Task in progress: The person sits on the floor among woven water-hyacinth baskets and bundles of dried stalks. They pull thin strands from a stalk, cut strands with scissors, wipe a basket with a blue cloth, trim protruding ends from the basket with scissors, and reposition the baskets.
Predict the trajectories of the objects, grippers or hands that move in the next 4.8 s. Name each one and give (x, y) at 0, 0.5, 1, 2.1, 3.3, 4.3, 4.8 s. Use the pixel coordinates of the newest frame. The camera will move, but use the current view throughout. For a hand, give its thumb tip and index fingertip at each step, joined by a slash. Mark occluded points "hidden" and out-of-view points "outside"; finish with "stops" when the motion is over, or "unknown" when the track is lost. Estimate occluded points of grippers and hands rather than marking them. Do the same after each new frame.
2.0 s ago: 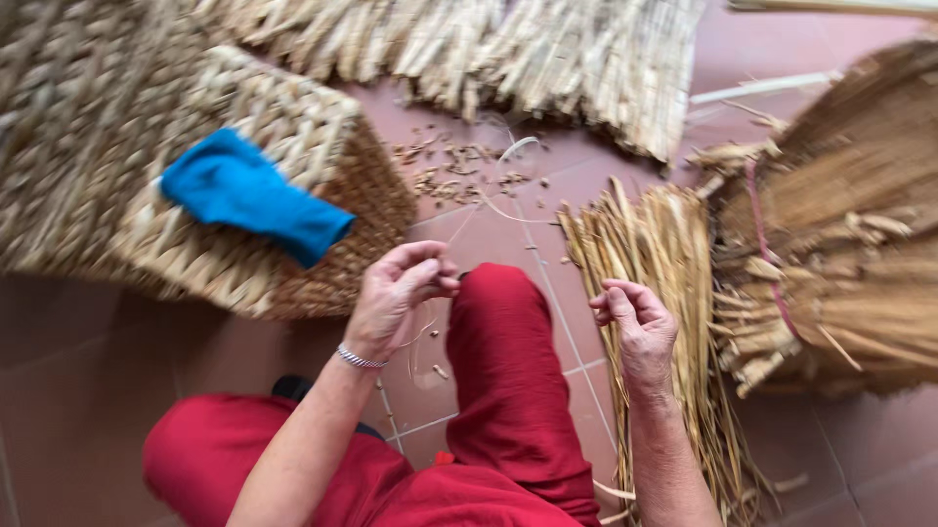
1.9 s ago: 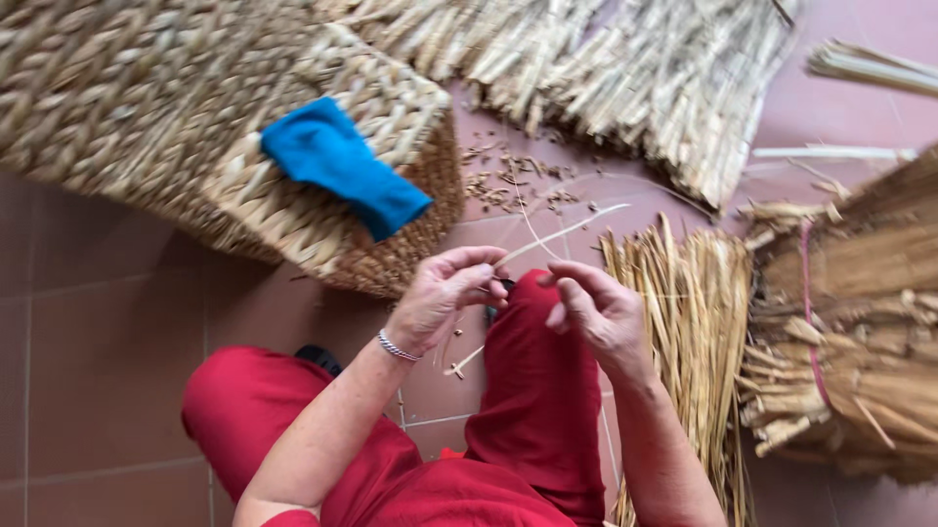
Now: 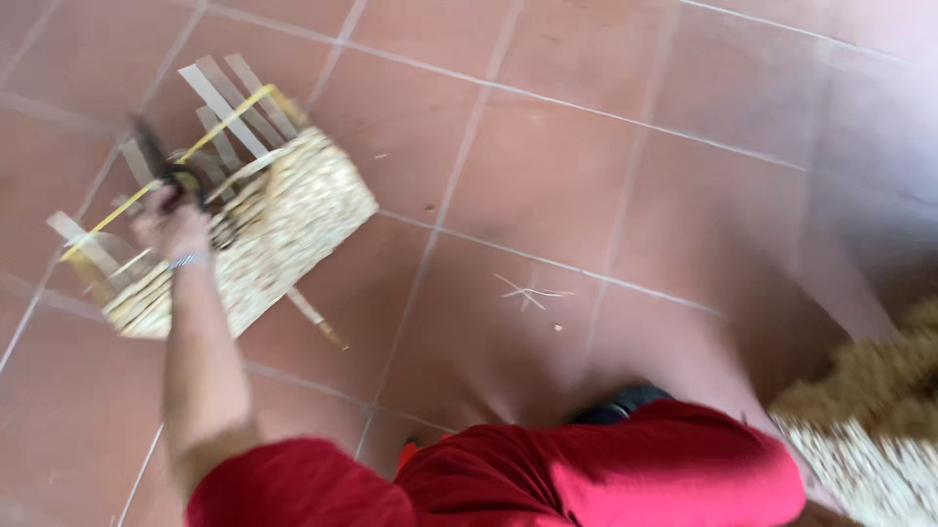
black-handled scissors: (167, 170) (711, 480) outside outside outside outside outside
left hand: (176, 176)/(172, 171) (644, 478)/(692, 454) outside outside outside outside outside

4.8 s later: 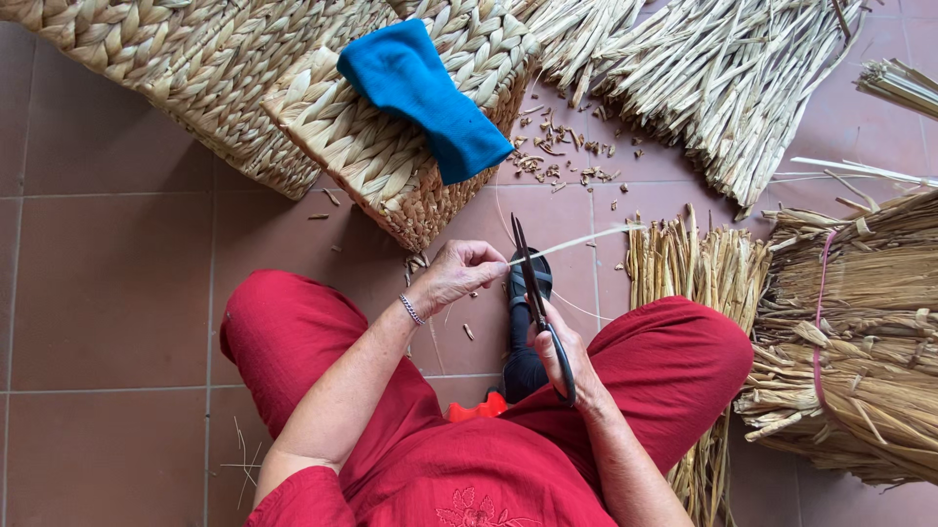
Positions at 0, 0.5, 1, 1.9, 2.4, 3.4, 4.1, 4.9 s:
black-handled scissors: (538, 310) (545, 310) (619, 248) (606, 183) (630, 182) (584, 242) (549, 256) (510, 329)
thin pale plant strands: (510, 263) (487, 258) (474, 244) (471, 287) (453, 308) (468, 227) (372, 245) (360, 246)
left hand: (504, 267)/(504, 272) (490, 260)/(491, 263) (477, 245)/(480, 246) (431, 340)/(437, 334) (458, 321)/(464, 322) (470, 224)/(479, 220) (349, 241)/(367, 232) (334, 247)/(343, 238)
right hand: (542, 332)/(533, 296) (546, 327)/(534, 315) (585, 250)/(607, 237) (599, 195)/(613, 174) (603, 183)/(630, 172) (542, 277)/(559, 235) (519, 280)/(532, 242) (508, 352)/(514, 306)

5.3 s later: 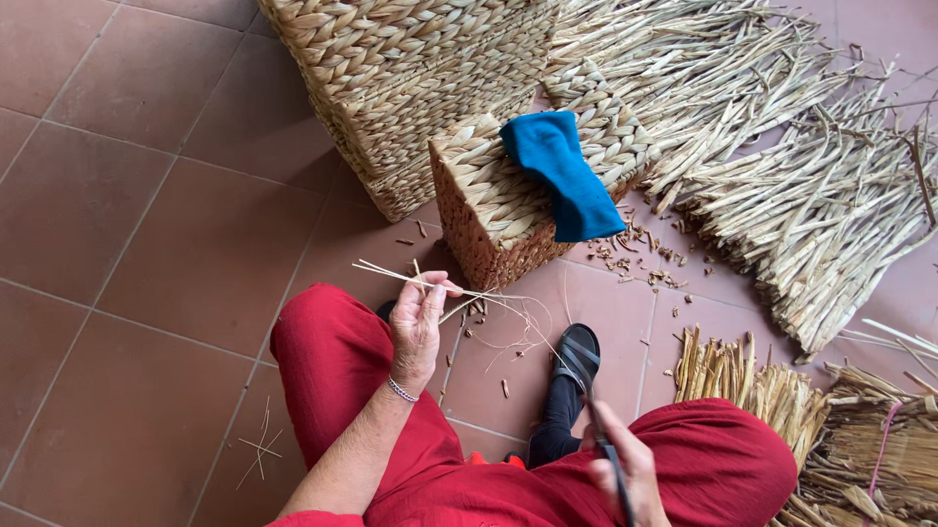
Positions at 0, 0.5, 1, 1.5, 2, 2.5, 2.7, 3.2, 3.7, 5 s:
black-handled scissors: (602, 439) (557, 401) (634, 397) (678, 405) (598, 389) (535, 342) (531, 345) (538, 341) (518, 343) (607, 364)
thin pale plant strands: (454, 291) (467, 308) (501, 313) (443, 311) (453, 321) (459, 314) (464, 313) (472, 322) (472, 324) (487, 418)
left hand: (439, 288)/(444, 277) (466, 312)/(469, 294) (484, 335)/(493, 317) (426, 288)/(433, 283) (425, 292)/(446, 290) (454, 309)/(475, 304) (456, 306)/(478, 301) (471, 315)/(488, 307) (476, 319)/(488, 315) (444, 364)/(469, 378)
right hand: (592, 456)/(599, 401) (539, 427)/(561, 376) (636, 419)/(624, 376) (733, 412)/(656, 386) (550, 404)/(576, 370) (494, 367)/(515, 326) (492, 372)/(512, 333) (495, 363)/(518, 326) (486, 361)/(503, 328) (563, 364)/(589, 345)

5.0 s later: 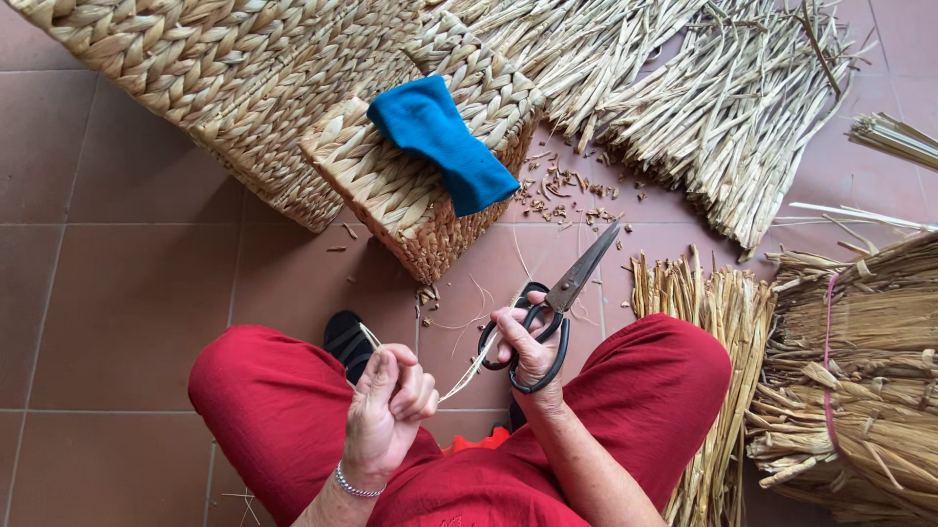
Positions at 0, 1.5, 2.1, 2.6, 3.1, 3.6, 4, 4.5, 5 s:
black-handled scissors: (553, 307) (595, 307) (578, 347) (572, 351) (630, 347) (791, 253) (612, 300) (602, 304) (661, 300)
thin pale plant strands: (443, 395) (490, 296) (541, 290) (524, 299) (474, 288) (485, 299) (479, 312) (483, 314) (531, 283)
left hand: (380, 356)/(408, 363) (491, 300)/(494, 293) (531, 293)/(538, 289) (524, 298)/(531, 294) (470, 290)/(480, 286) (483, 303)/(493, 302) (469, 325)/(478, 325) (477, 325)/(485, 328) (544, 286)/(547, 286)
right hand: (510, 320)/(532, 294) (560, 320)/(572, 295) (579, 368)/(566, 323) (580, 359)/(551, 341) (634, 347)/(607, 327) (738, 270)/(757, 253) (597, 310)/(616, 296) (600, 309)/(610, 297) (632, 307)/(657, 295)

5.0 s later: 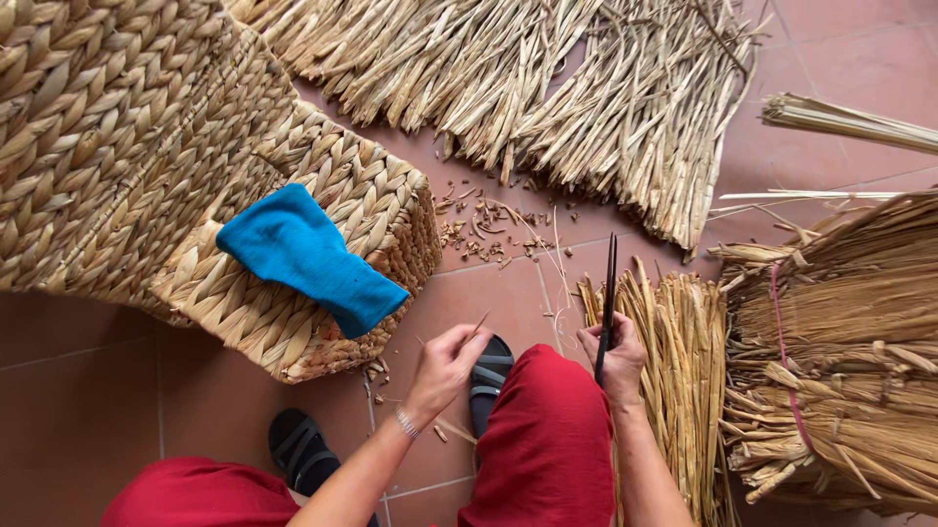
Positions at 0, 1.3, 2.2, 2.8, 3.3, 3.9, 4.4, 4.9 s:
black-handled scissors: (607, 319) (635, 352) (609, 319) (618, 315) (543, 335) (564, 407) (565, 409) (572, 407)
thin pale plant strands: (469, 337) (502, 337) (494, 386) (459, 412) (465, 390) (415, 368) (423, 394) (420, 407)
left hand: (482, 338)/(486, 335) (487, 343)/(497, 347) (462, 416)/(469, 400) (418, 453)/(425, 438) (451, 415)/(464, 411) (410, 390)/(422, 387) (402, 428)/(414, 425) (400, 433)/(412, 432)
right hand: (580, 332)/(602, 314) (604, 346)/(615, 331) (558, 330)/(581, 296) (569, 321)/(588, 284) (509, 355)/(518, 310) (585, 442)/(537, 384) (588, 455)/(544, 373) (610, 458)/(551, 366)

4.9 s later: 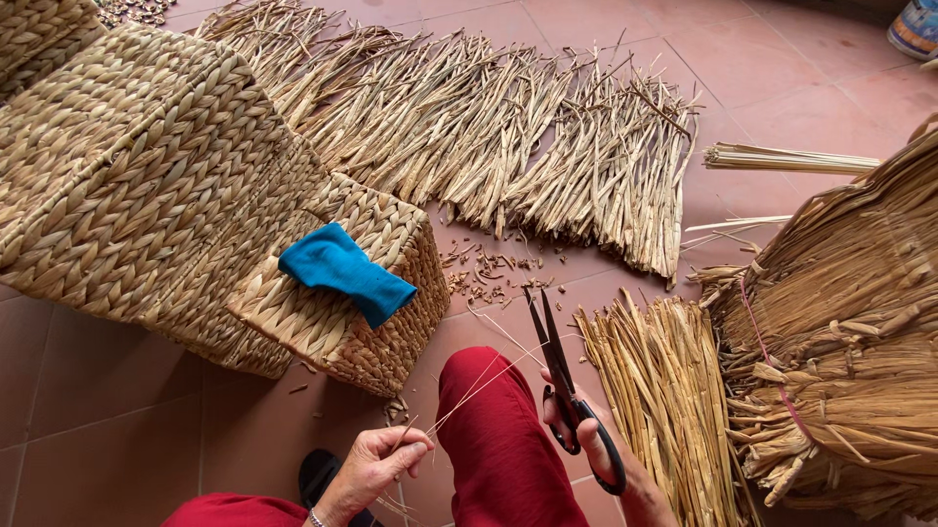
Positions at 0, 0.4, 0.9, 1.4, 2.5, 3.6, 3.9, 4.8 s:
black-handled scissors: (566, 395) (586, 396) (578, 397) (584, 390) hidden hidden hidden hidden
thin pale plant strands: (437, 423) (435, 423) (418, 415) (407, 415) (255, 406) (214, 439) (273, 400) (311, 392)
left hand: (420, 447)/(431, 447) (401, 451)/(412, 445) (383, 441)/(394, 432) (380, 438)/(389, 433) (234, 402)/(249, 392) (214, 432)/(197, 420) (270, 416)/(278, 400) (308, 398)/(333, 399)
right hand: (598, 424)/(547, 370) (614, 422)/(562, 373) (619, 425)/(556, 379) (597, 398)/(566, 386) (565, 348)/(569, 345) (314, 341)/(305, 335) (309, 381)/(296, 370) (308, 369)/(301, 369)

